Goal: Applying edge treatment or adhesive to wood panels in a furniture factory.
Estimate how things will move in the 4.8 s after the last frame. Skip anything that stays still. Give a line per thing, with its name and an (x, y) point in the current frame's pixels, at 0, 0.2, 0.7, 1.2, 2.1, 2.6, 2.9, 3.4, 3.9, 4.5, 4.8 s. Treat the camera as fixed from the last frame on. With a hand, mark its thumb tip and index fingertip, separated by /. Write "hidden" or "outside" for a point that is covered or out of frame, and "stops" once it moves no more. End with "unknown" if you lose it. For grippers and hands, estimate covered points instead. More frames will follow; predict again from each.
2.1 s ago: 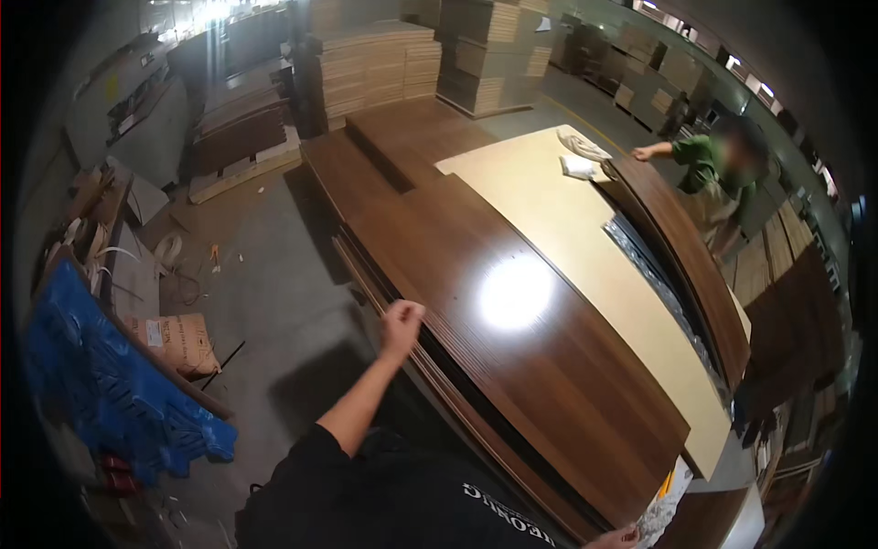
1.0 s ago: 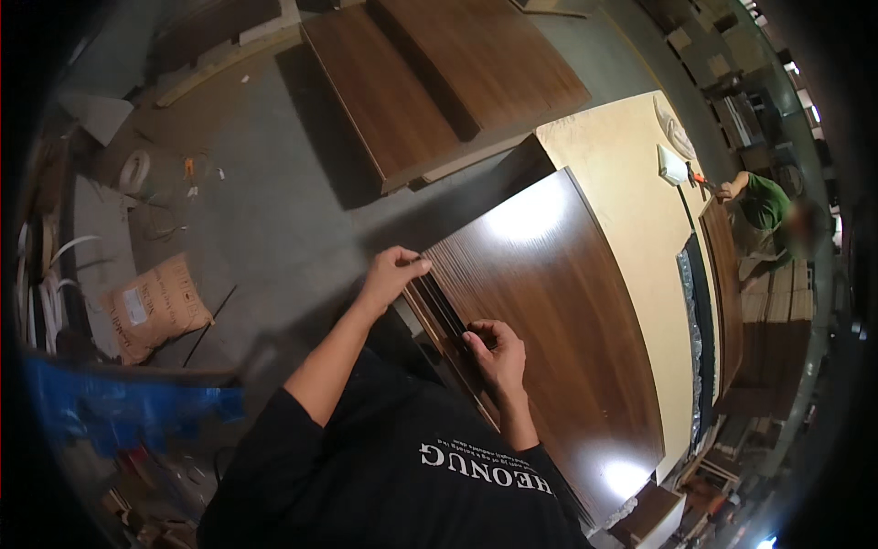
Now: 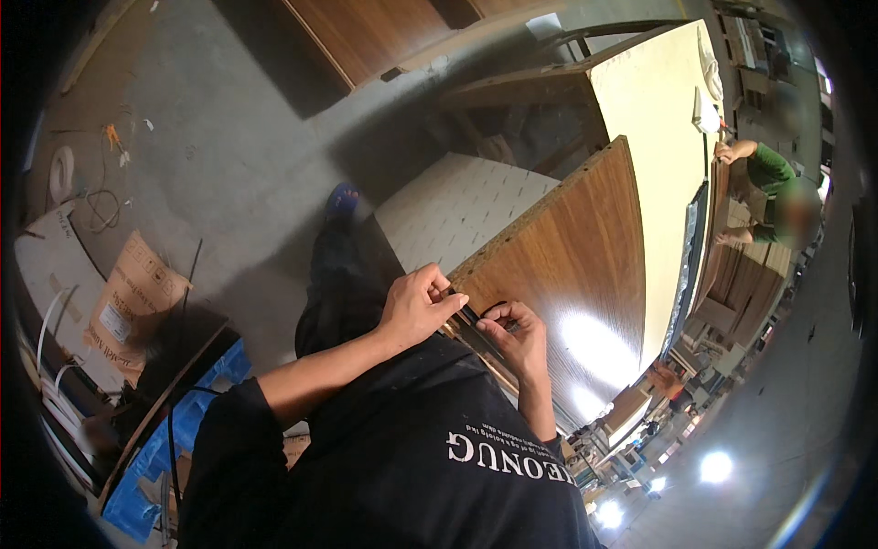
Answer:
brown wood panel with black edge strip: (583, 295) (583, 295) (583, 295) (583, 295) (575, 286) (610, 245) (605, 229) stops
left hand: (463, 298)/(438, 295) (460, 302)/(441, 292) (437, 322)/(448, 285) (421, 241)/(413, 239) (493, 129)/(477, 149) (547, 108)/(519, 94) (547, 163)/(557, 125) (572, 305)/(569, 303) (586, 234)/(602, 221) (565, 147)/(566, 112) (557, 158)/(563, 124)
right hand: (481, 324)/(490, 318) (482, 325)/(490, 321) (481, 324)/(491, 319) (462, 293)/(470, 286) (563, 367)/(552, 367) (636, 343)/(623, 346) (602, 326)/(605, 325) (580, 350)/(581, 331) (595, 329)/(608, 342) (604, 333)/(620, 346) (601, 332)/(617, 340)

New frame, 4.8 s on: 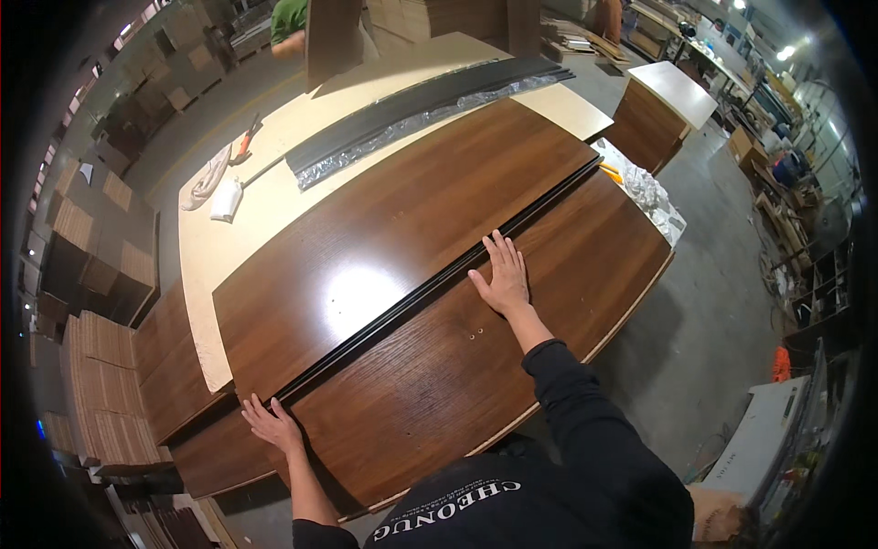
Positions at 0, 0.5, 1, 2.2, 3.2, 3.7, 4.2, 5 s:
left hand: (273, 400)/(252, 396) (386, 354)/(371, 325) (390, 346)/(383, 318) (397, 341)/(388, 311) (355, 301)/(319, 286) (311, 316)/(257, 302) (276, 369)/(246, 365) (290, 388)/(262, 386)
right hand: (474, 273)/(489, 236) (472, 275)/(485, 240) (475, 274)/(485, 243) (393, 271)/(397, 233) unknown

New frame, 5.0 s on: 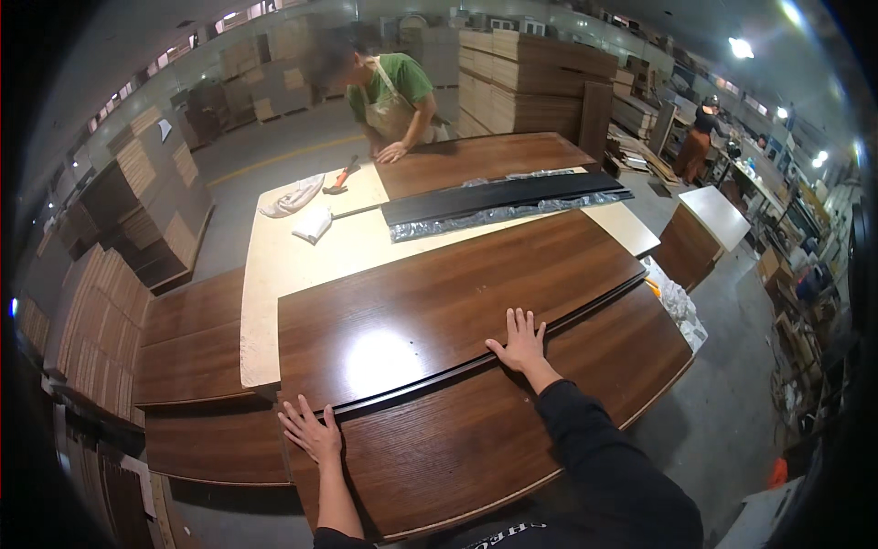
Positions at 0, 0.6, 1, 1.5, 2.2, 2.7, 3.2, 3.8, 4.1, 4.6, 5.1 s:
left hand: (328, 409)/(298, 398) (449, 389)/(409, 374) (430, 392)/(397, 381) (433, 402)/(398, 394) (428, 401)/(393, 393) (423, 399)/(390, 391) (484, 293)/(425, 264) unknown
right hand: (486, 342)/(511, 309) (483, 343)/(495, 310) (564, 280)/(577, 252) (542, 271)/(550, 234) (600, 263)/(615, 238) (596, 266)/(614, 246) unknown

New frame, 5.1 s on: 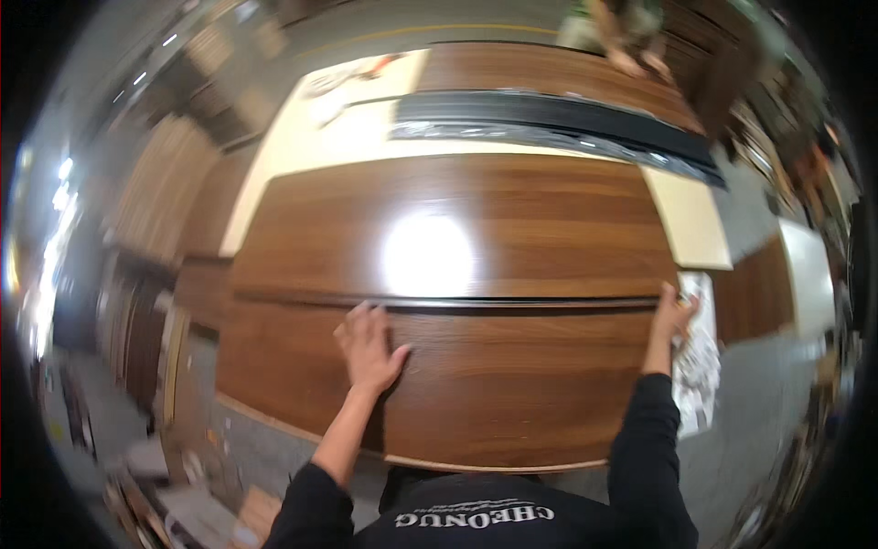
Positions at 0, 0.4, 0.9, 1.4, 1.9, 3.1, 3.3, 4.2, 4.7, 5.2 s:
brown wood panel with black edge strip: (453, 231) (453, 231) (476, 220) (487, 228) (471, 233) (480, 160) (488, 148) stops
left hand: (398, 345)/(369, 311) (358, 324)/(332, 292) (252, 291)/(238, 283) (251, 264)/(249, 274) (236, 273)/(252, 281) (280, 198)/(284, 220) (271, 190)/(263, 200) (297, 548)/(315, 532) (311, 412)/(305, 413) (350, 429)/(340, 433)
right hand: (663, 280)/(688, 289) (519, 303)/(545, 276) (481, 298)/(529, 316) (477, 289)/(503, 308) (491, 288)/(494, 281) (534, 188)/(529, 196) (557, 206)/(565, 218) (661, 279)/(671, 271) (398, 435)/(397, 432) (576, 437)/(590, 426)

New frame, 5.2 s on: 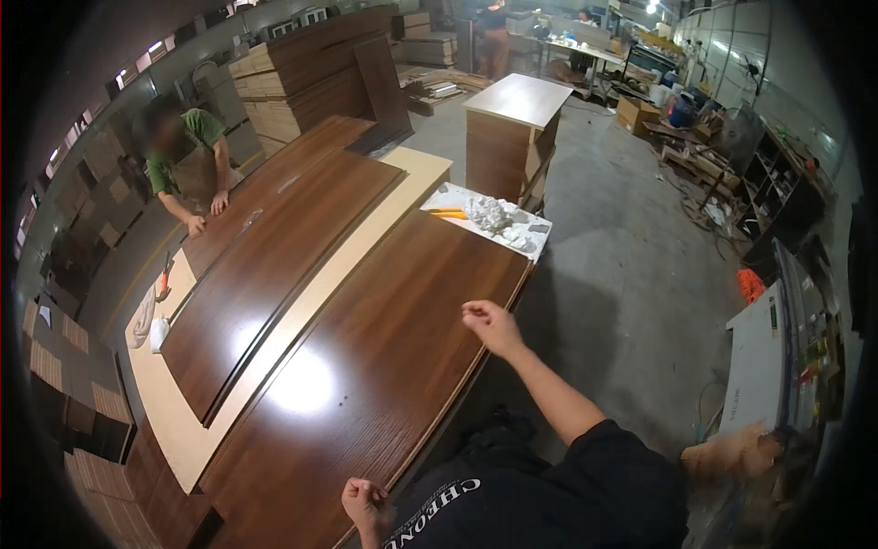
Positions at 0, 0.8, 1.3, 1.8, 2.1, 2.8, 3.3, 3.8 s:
small white glue bag: (517, 235) (521, 238) (457, 428) (441, 446) (479, 359) (519, 300) (535, 310) (539, 303)
left hand: (360, 477)/(360, 489) (473, 433)/(481, 435) (462, 423)/(431, 424) (418, 456)/(399, 444) (477, 363)/(445, 360) (523, 299)/(498, 306) (530, 315)/(524, 319) (532, 312)/(529, 314)
right hand: (466, 320)/(467, 308) (519, 250)/(518, 243) (470, 420)/(448, 423) (506, 416)/(472, 421) (496, 294)/(482, 298) (434, 244)/(426, 245) (402, 255)/(394, 254) (400, 253)/(395, 252)

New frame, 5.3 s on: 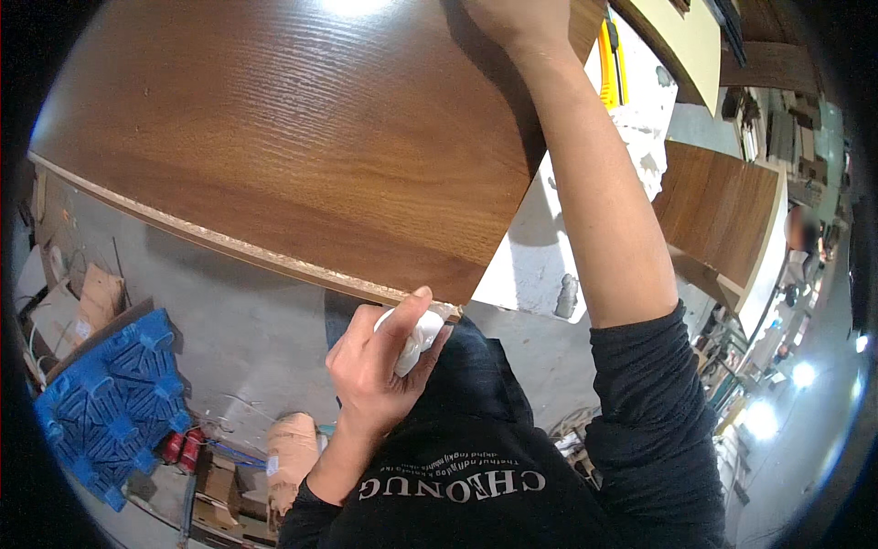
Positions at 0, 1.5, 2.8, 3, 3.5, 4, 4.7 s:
small white glue bag: (413, 335) (407, 332) (348, 311) (335, 308) (311, 297) (270, 282) (221, 247)
left hand: (435, 330)/(415, 304) (430, 317)/(408, 306) (380, 288)/(353, 293) (362, 281)/(338, 289) (344, 270)/(315, 287) (296, 252)/(278, 272) (238, 215)/(233, 247)

